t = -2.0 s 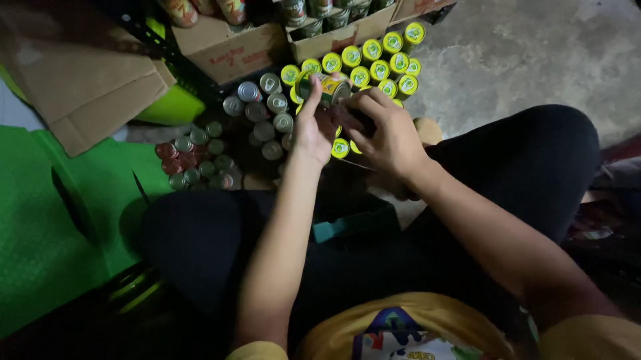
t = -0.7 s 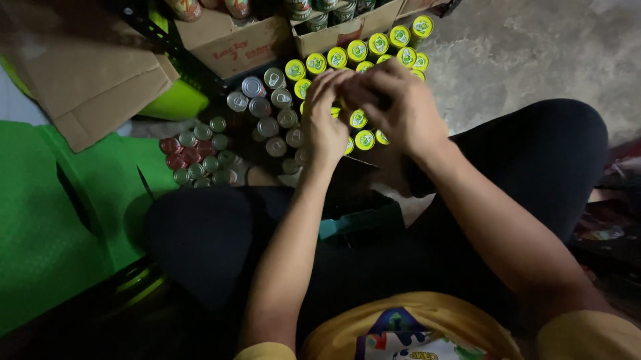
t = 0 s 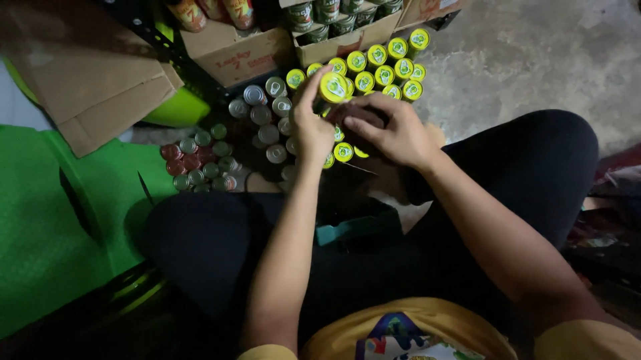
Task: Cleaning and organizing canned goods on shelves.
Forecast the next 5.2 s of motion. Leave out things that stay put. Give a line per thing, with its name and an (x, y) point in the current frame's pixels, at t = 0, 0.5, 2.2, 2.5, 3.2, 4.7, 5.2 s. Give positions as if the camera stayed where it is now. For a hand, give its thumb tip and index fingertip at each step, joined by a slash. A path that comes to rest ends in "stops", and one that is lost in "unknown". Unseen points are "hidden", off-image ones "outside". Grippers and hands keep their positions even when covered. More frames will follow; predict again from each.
brown cleaning cloth: (359, 120) (358, 102) (346, 109) stops
green Mega sardine can with yellow lid: (334, 92) (320, 76) hidden hidden hidden hidden hidden
green Mega sardine can with yellow lid: hidden hidden hidden hidden hidden (400, 137) (427, 73)
left hand: (337, 107)/(329, 67) (322, 83)/(302, 59) unknown
right hand: (350, 124)/(352, 106) (351, 116)/(370, 71) unknown

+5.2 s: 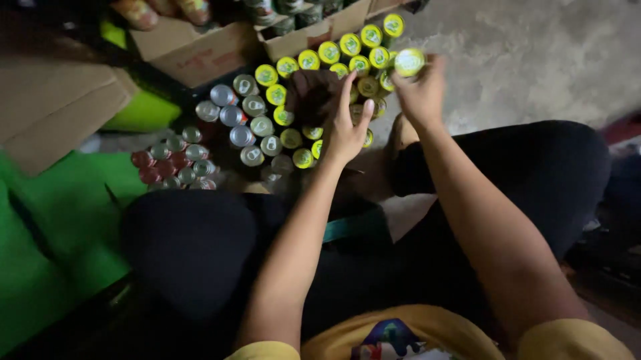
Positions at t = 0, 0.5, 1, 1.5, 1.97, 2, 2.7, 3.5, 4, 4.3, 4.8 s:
brown cleaning cloth: (312, 96) (306, 99) (311, 88) (348, 86) (319, 85) (322, 81) (299, 116) (310, 105) (330, 91) (327, 94) (304, 120)
green Mega sardine can with yellow lid: (408, 66) (277, 123) (299, 114) (311, 108) (308, 108) (309, 107) (306, 111) (302, 115) (306, 106) (308, 112) (302, 94)
left hand: (369, 104)/(353, 73) (288, 111)/(293, 113) (303, 111)/(309, 101) (318, 107)/(325, 94) (282, 90)/(317, 85) (283, 89)/(316, 84) (280, 91)/(313, 95) (278, 90)/(311, 95) (269, 81)/(310, 80) (279, 81)/(321, 85) (270, 76)/(302, 84)
right hand: (397, 72)/(419, 59) (314, 99)/(334, 84) (317, 98)/(328, 93) (355, 75)/(351, 70) (308, 109)/(322, 86) (310, 105)/(325, 83) (299, 130)/(306, 102) (304, 125)/(313, 98) (312, 113)/(329, 90) (313, 115)/(329, 92) (316, 131)/(310, 100)

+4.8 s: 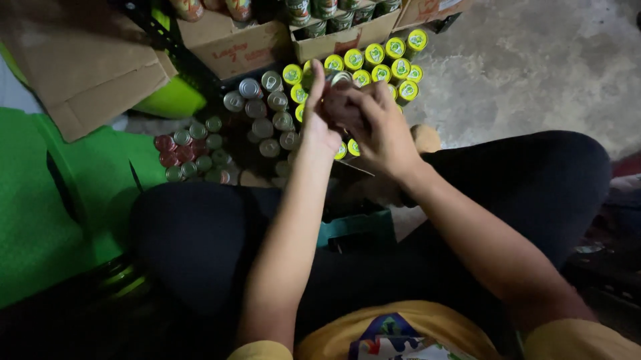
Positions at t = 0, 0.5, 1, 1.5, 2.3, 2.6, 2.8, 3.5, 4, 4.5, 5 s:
brown cleaning cloth: (344, 106) (353, 100) (370, 100) (374, 96) (370, 98) (329, 139) stops
green Mega sardine can with yellow lid: (339, 86) (327, 83) (328, 89) (348, 91) (333, 76) (334, 73) (350, 64) hidden hidden hidden hidden
left hand: (312, 65)/(339, 77) (320, 77)/(344, 82) (347, 93)/(323, 68) (345, 108)/(348, 69) (336, 86)/(323, 59) (351, 85)/(321, 55) (369, 81)/(336, 42) unknown
right hand: (354, 118)/(354, 87) (355, 108)/(352, 90) (371, 104)/(380, 83) (376, 103)/(371, 87) (355, 117)/(375, 86) (358, 116)/(369, 74) (356, 106)/(372, 60) unknown

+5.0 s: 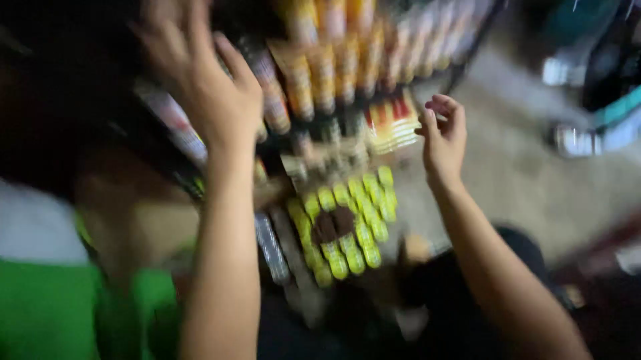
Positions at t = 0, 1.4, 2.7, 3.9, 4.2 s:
brown cleaning cloth: (334, 225) (334, 225) (380, 191) (350, 188) (343, 199)
yellow and green Mega can: hidden (376, 183) (332, 210) (334, 209) (316, 209)
left hand: (225, 46)/(207, 1) (372, 194)/(358, 181) (316, 198)/(328, 193) (314, 193)/(339, 193) (299, 192)/(318, 192)
right hand: (423, 104)/(432, 90) (375, 200)/(385, 188) (376, 175)/(374, 166) (357, 228)/(348, 208) (371, 197)/(368, 192)

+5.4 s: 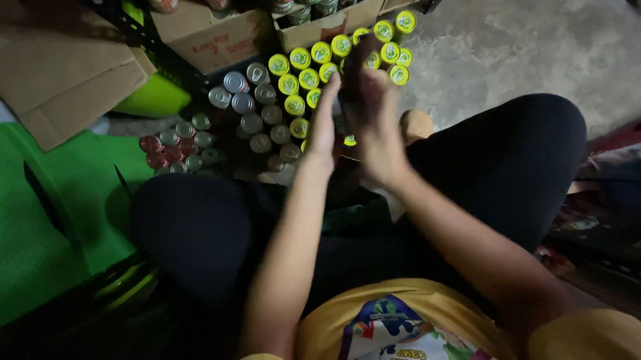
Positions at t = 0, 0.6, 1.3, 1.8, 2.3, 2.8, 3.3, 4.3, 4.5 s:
brown cleaning cloth: (359, 75) (313, 100) (348, 99) (328, 103) (342, 105) (353, 114) (349, 131) (351, 115) (361, 114)
yellow and green Mega can: (342, 105) (334, 102) (325, 98) (316, 100) (322, 115) (329, 95) (328, 95) (331, 101) (339, 98)
left hand: (326, 88)/(339, 79) (312, 84)/(341, 87) (332, 86)/(339, 84) (313, 88)/(340, 79) (305, 89)/(329, 85) (312, 85)/(338, 85) (312, 89)/(324, 84) (337, 113)/(341, 78) (335, 115)/(343, 78)
right hand: (360, 121)/(372, 79) (330, 135)/(325, 89) (339, 133)/(349, 84) (325, 146)/(326, 96) (349, 116)/(351, 89) (354, 110)/(360, 92) (351, 123)/(358, 114) (359, 108)/(350, 95) (366, 104)/(361, 94)

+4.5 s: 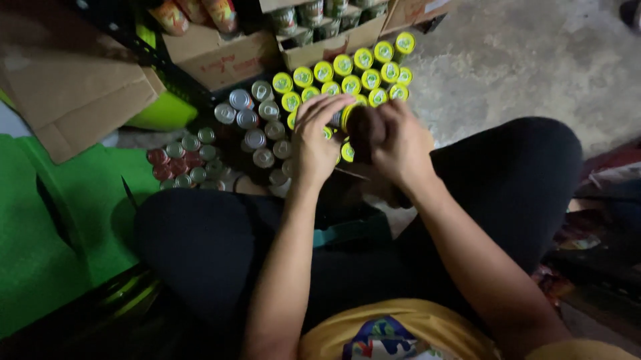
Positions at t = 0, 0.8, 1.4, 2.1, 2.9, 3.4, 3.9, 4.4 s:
brown cleaning cloth: (367, 132) (416, 128) (405, 136) (635, 104) (574, 120) (571, 112) (526, 85) (376, 124)
yellow and green Mega can: (346, 116) (330, 76) hidden hidden hidden hidden hidden hidden
green Mega sardine can with yellow lid: hidden hidden hidden hidden (389, 130) (405, 131) (433, 133) (351, 144)
left hand: (340, 132)/(350, 97) (337, 94)/(318, 57) unknown
right hand: (371, 122)/(367, 112) (438, 87)/(413, 81) (426, 112)/(402, 108) outside/(638, 75) (612, 97)/(592, 86) (612, 93)/(589, 82) (527, 79)/(533, 60) (367, 139)/(367, 115)

